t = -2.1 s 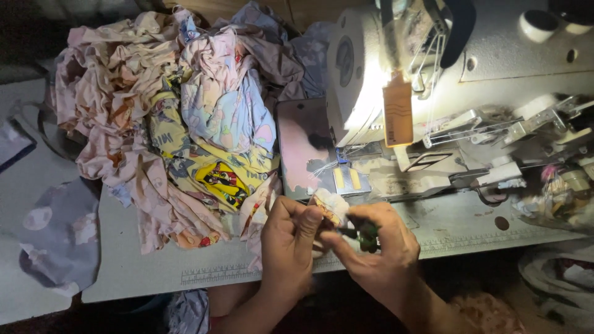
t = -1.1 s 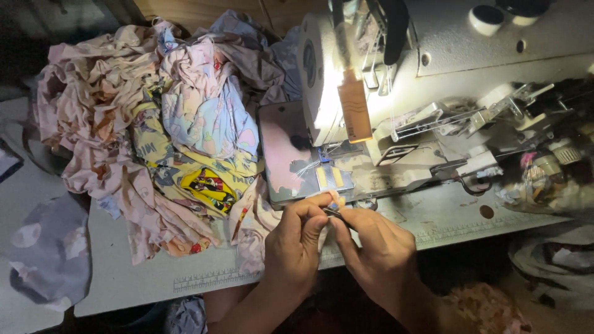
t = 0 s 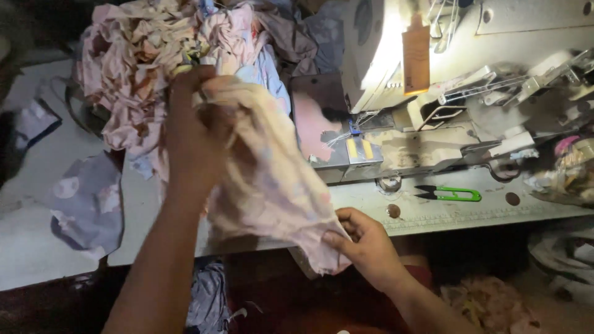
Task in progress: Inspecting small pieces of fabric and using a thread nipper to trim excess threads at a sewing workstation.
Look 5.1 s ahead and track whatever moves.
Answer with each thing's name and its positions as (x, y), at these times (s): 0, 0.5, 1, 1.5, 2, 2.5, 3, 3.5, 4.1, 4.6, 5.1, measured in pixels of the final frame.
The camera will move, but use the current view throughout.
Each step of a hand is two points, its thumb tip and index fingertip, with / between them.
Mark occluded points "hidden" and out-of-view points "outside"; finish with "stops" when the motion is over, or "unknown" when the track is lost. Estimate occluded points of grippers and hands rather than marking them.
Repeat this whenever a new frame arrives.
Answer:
green thread nipper: (449, 194) (449, 194) (427, 194) (425, 219) (361, 251) (351, 251) (466, 182) stops
small pink patterned garment: (274, 181) (280, 193) (271, 194) (273, 196) (277, 189) (280, 186) (278, 189) (281, 229) (280, 197) stops
left hand: (217, 122)/(211, 85) (297, 257)/(300, 259) (293, 259)/(285, 262) (297, 258)/(289, 256) (338, 250)/(333, 232) (350, 259)/(344, 212) (339, 236)/(337, 218) (240, 150)/(229, 124) (308, 215)/(311, 225) (319, 246)/(317, 239) (318, 249)/(320, 234)
right hand: (323, 241)/(327, 228) (375, 228)/(379, 211) (432, 196)/(430, 193) (410, 208)/(421, 198) (369, 249)/(373, 234) (366, 248)/(362, 232) (377, 222)/(372, 204) (354, 256)/(356, 256) (371, 213)/(357, 232) (358, 249)/(350, 238) (348, 245)/(346, 229)

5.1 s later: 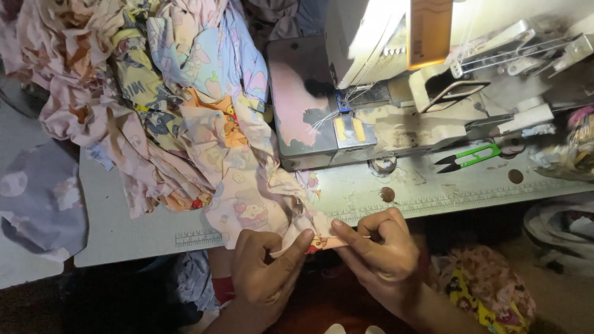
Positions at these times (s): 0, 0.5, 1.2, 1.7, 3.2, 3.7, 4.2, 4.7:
small pink patterned garment: (255, 190) (254, 195) (303, 151) (303, 152) (281, 134) (279, 157) (280, 181) (295, 160)
left hand: (306, 244)/(306, 231) (296, 250)/(302, 237) (329, 95)/(310, 96) (328, 99)/(312, 91) (328, 81)/(330, 82) (335, 104)/(330, 111) (329, 147)/(335, 147) (314, 121)/(322, 127)
right hand: (340, 238)/(337, 223) (346, 236)/(343, 221) (352, 147)/(343, 185) (357, 148)/(341, 178) (350, 141)/(342, 117) (343, 129)/(327, 106) (337, 161)/(331, 174) (336, 185)/(333, 185)

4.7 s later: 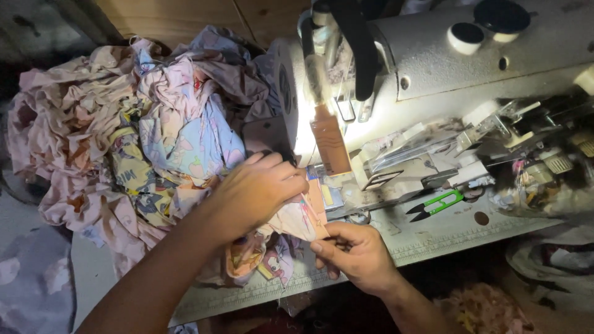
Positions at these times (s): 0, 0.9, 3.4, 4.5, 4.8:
green thread nipper: (436, 205) (436, 205) (436, 205) (325, 220) (282, 205)
small pink patterned garment: (274, 227) (291, 195) (260, 242) (244, 243) (230, 222)
left hand: (289, 190)/(296, 195) (309, 213)/(305, 223) (301, 165)/(287, 174) (257, 208)/(251, 226) (259, 219)/(255, 237)
right hand: (313, 247)/(311, 247) (317, 227)/(310, 222) unknown

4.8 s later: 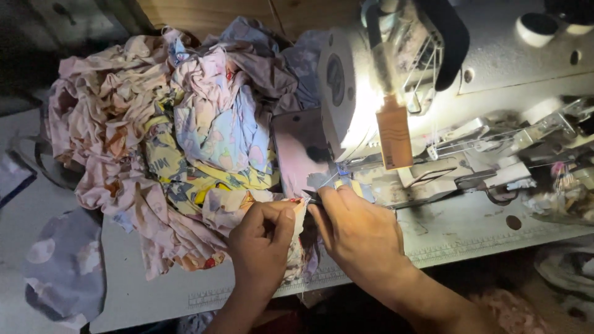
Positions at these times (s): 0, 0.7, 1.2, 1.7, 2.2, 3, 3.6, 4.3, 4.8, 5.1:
green thread nipper: (316, 198) (353, 222) (341, 236) (333, 226) (358, 275) (342, 231) (456, 218) stops
small pink patterned garment: (260, 213) (260, 222) (257, 223) (261, 224) (260, 226) (262, 233) (279, 297) outside (289, 330) (266, 264)
left hand: (288, 212)/(284, 230) (317, 244)/(311, 237) (298, 234)/(299, 238) (304, 246)/(308, 242) (324, 237)/(321, 229) (321, 237)/(324, 232) (289, 249)/(275, 309) outside (249, 267)/(216, 286) (356, 280)/(369, 251)
right hand: (310, 206)/(326, 206) (319, 223)/(321, 227) (325, 244)/(331, 223) (329, 235)/(330, 230) (319, 271)/(338, 257) (343, 246)/(348, 233) (350, 297)/(351, 256) outside outside/(374, 314) (356, 268)/(354, 259)

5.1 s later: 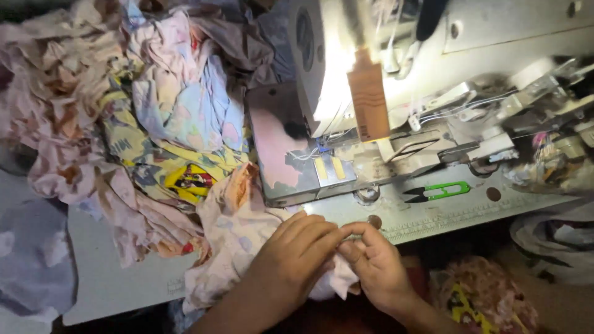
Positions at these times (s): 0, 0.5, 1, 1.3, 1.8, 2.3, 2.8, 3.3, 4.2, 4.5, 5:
small pink patterned garment: (246, 246) (248, 247) (249, 253) (244, 246) (249, 241) (266, 247) (273, 253) (268, 259) (278, 279) (280, 231) (298, 216)
left hand: (339, 260)/(352, 229) (341, 256)/(328, 252) (297, 251)/(306, 255) (305, 260)/(310, 271) (293, 264)/(284, 275) (284, 283)/(281, 277) (310, 277)/(312, 257) (293, 304)/(296, 261) (269, 319)/(274, 299) (288, 131)/(283, 142) (308, 137)/(311, 101)
right hand: (340, 246)/(338, 238) (351, 262)/(350, 255) (344, 243)/(342, 259) (326, 277)/(329, 259) (324, 281)/(317, 257) (356, 253)/(347, 252) (360, 279)/(345, 262) (373, 272)/(350, 277) (354, 292)/(341, 274) (322, 203)/(322, 228) (337, 214)/(328, 227)

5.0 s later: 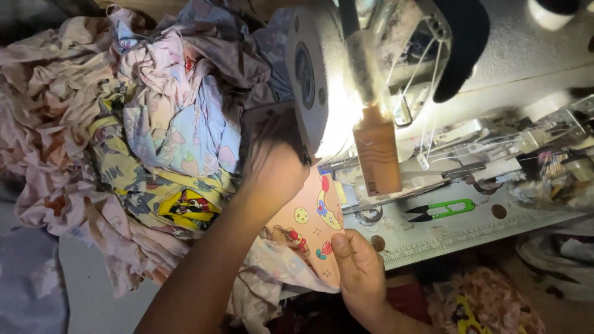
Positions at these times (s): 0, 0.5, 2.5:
small pink patterned garment: (297, 241) (296, 241) (279, 259)
left hand: (305, 159)/(307, 123) (311, 153)/(294, 138) outside/(226, 332)
right hand: (337, 238)/(328, 250) (338, 252)/(332, 263) (292, 241)/(313, 198)

